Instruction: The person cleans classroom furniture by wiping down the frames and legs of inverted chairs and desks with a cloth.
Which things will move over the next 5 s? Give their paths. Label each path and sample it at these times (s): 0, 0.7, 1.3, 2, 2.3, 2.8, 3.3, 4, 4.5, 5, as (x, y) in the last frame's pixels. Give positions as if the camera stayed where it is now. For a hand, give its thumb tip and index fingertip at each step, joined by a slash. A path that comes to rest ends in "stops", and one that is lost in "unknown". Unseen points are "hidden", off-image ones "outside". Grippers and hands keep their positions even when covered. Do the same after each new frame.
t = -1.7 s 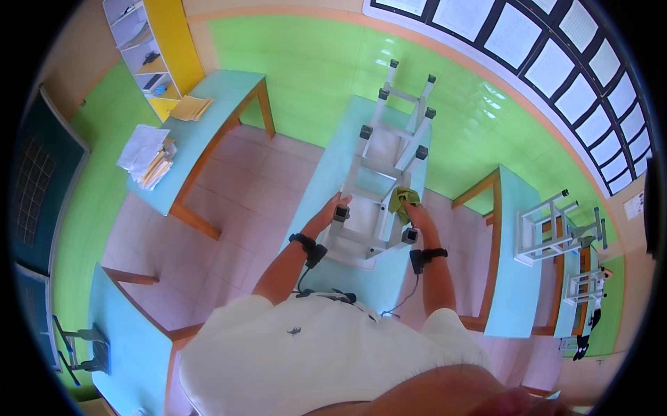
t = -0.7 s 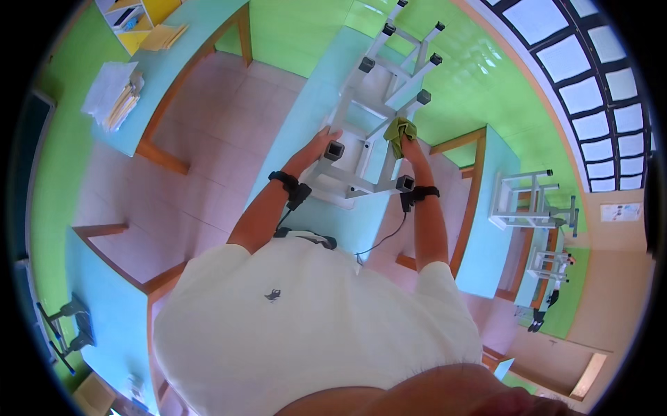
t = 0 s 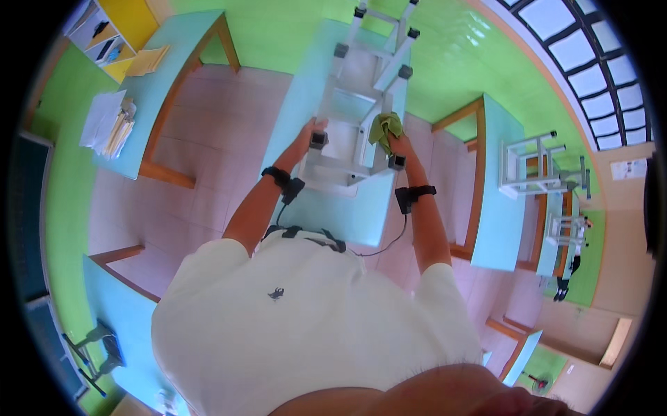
green cleaning cloth: (385, 130) (384, 180) (323, 159) (345, 170) (327, 161) (354, 174) (328, 170) (352, 177) (339, 179) (378, 199)
right hand: (385, 130)/(390, 123) (378, 192)/(379, 182) (324, 173)/(331, 163) (344, 194)/(355, 188) (319, 184)/(328, 176) (355, 196)/(359, 186) (327, 190)/(329, 179) (352, 196)/(359, 181) (340, 196)/(341, 185) (381, 214)/(379, 204)

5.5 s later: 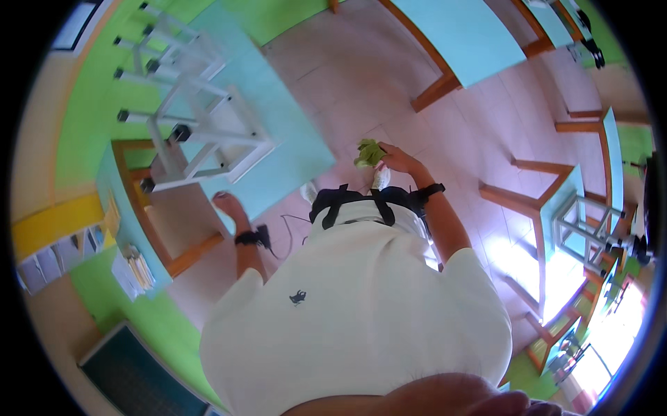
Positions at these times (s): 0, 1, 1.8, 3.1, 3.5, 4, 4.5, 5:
green cleaning cloth: (369, 154) (447, 96) (450, 73) (503, 52) (515, 56) (514, 53) (532, 46) (543, 16)
left hand: (231, 192)/(222, 189) (435, 93)/(438, 89) (455, 81)/(455, 72) (513, 69)/(512, 51) (519, 62)/(517, 55) (514, 61)/(513, 53) (536, 48)/(530, 48) (545, 9)/(537, 10)
right hand: (380, 155)/(369, 148) (450, 102)/(453, 95) (450, 99)/(446, 86) (516, 70)/(510, 62) (524, 71)/(518, 60) (529, 64)/(520, 60) (542, 43)/(536, 35) (545, 17)/(540, 17)

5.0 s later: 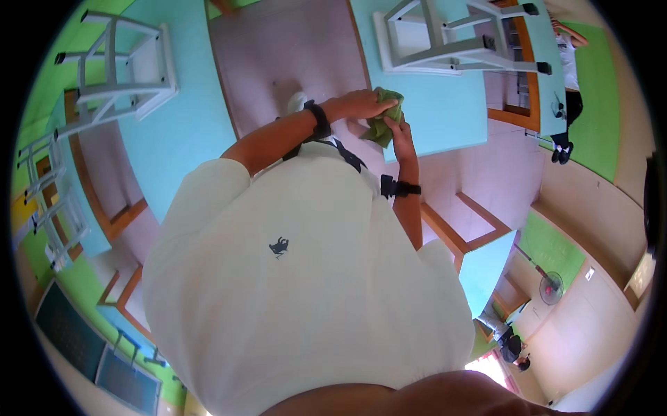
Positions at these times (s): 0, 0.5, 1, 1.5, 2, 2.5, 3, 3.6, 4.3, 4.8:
green cleaning cloth: (385, 116) (463, 90) (465, 71) (504, 73) (475, 67) (508, 70) (466, 69) (477, 48) (445, 47) (435, 16)
left hand: (396, 105)/(385, 98) (411, 45)/(420, 37) (440, 51)/(445, 45) (458, 44)/(451, 43) (458, 42)/(447, 40) (453, 42)/(444, 41) (455, 40)/(444, 38) (474, 48)/(480, 31) (432, 55)/(459, 39) (416, 22)/(447, 6)
right hand: (385, 120)/(384, 113) (466, 85)/(475, 91) (473, 72)/(479, 75) (500, 69)/(509, 71) (479, 64)/(485, 62) (506, 63)/(512, 70) (472, 67)/(471, 62) (497, 58)/(482, 48) (465, 39)/(466, 40) (463, 38)/(462, 41)

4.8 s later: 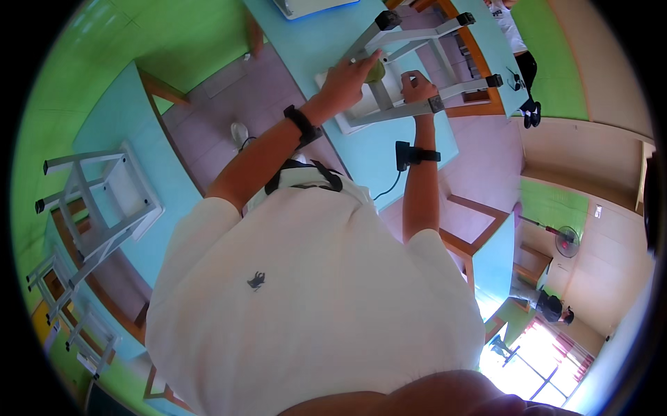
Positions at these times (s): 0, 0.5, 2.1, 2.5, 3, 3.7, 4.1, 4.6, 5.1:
green cleaning cloth: (373, 71) (382, 112) (341, 82) (330, 95) (329, 94) (320, 105) (332, 128) (317, 98) (357, 154)
left hand: (357, 82)/(381, 56) (378, 126)/(381, 98) (343, 86)/(332, 73) (335, 102)/(325, 95) (326, 99)/(319, 94) (312, 111)/(311, 106) (325, 138)/(330, 132) (311, 104)/(314, 95) (352, 160)/(355, 149)
right hand: (405, 77)/(405, 78) (406, 77)/(406, 78) (405, 77)/(406, 77) (403, 80)/(403, 84) (411, 80)/(410, 82) (409, 81)/(409, 82) (406, 80)/(405, 81) (415, 108)/(425, 103) (358, 149)/(361, 148)

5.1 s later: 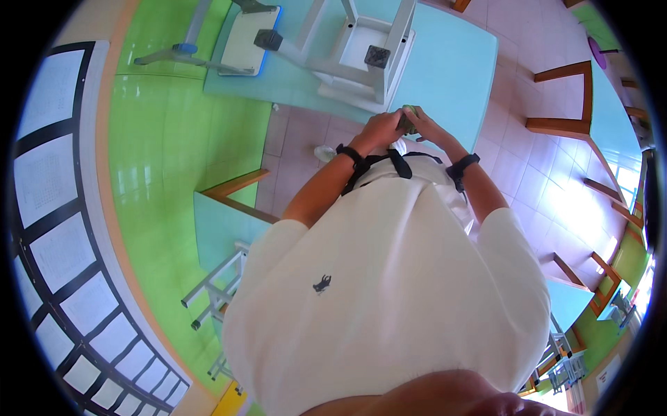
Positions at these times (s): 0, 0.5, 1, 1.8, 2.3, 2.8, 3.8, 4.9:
green cleaning cloth: (407, 121) (395, 84) (392, 81) (386, 75) (397, 98) (368, 119) (351, 77) (349, 43)
left hand: (407, 131)/(403, 118) (348, 84)/(344, 83) (362, 60)/(355, 70) (359, 62)/(353, 72) (355, 97)/(367, 74) (322, 118)/(331, 99) (344, 82)/(352, 67) (357, 44)/(361, 38)
right hand: (403, 118)/(408, 110) (389, 88)/(393, 81) (391, 68)/(393, 65) (388, 76)/(390, 74) (394, 100)/(393, 97) (370, 119)/(373, 119) (370, 39)/(375, 58) (348, 41)/(355, 57)

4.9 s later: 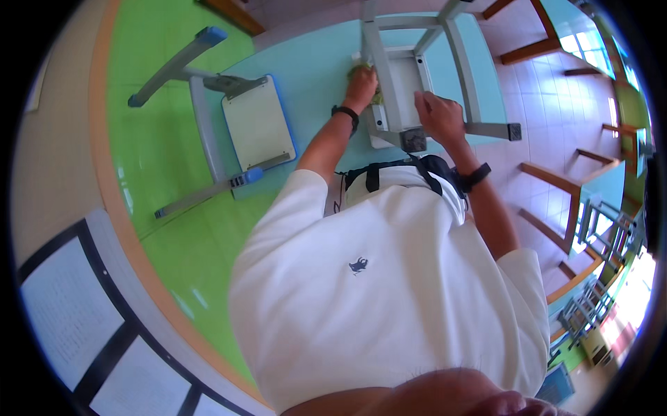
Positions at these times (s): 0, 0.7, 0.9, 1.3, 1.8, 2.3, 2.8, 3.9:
green cleaning cloth: (367, 83) (372, 104) (374, 113) (379, 91) (383, 90) (386, 110) (383, 104) (383, 92)
left hand: (376, 82)/(376, 74) (379, 111)/(376, 94) (381, 123)/(378, 107) (386, 95)/(381, 77) (384, 91)/(377, 70) (385, 125)/(386, 108) (385, 117)/(391, 102) (388, 93)/(385, 79)
right hand: (417, 96)/(427, 108) (423, 98)/(429, 107) (422, 98)/(427, 106) (424, 99)/(432, 110) (429, 99)/(437, 107) (426, 96)/(434, 105) (430, 103)/(435, 106) (425, 97)/(433, 107)

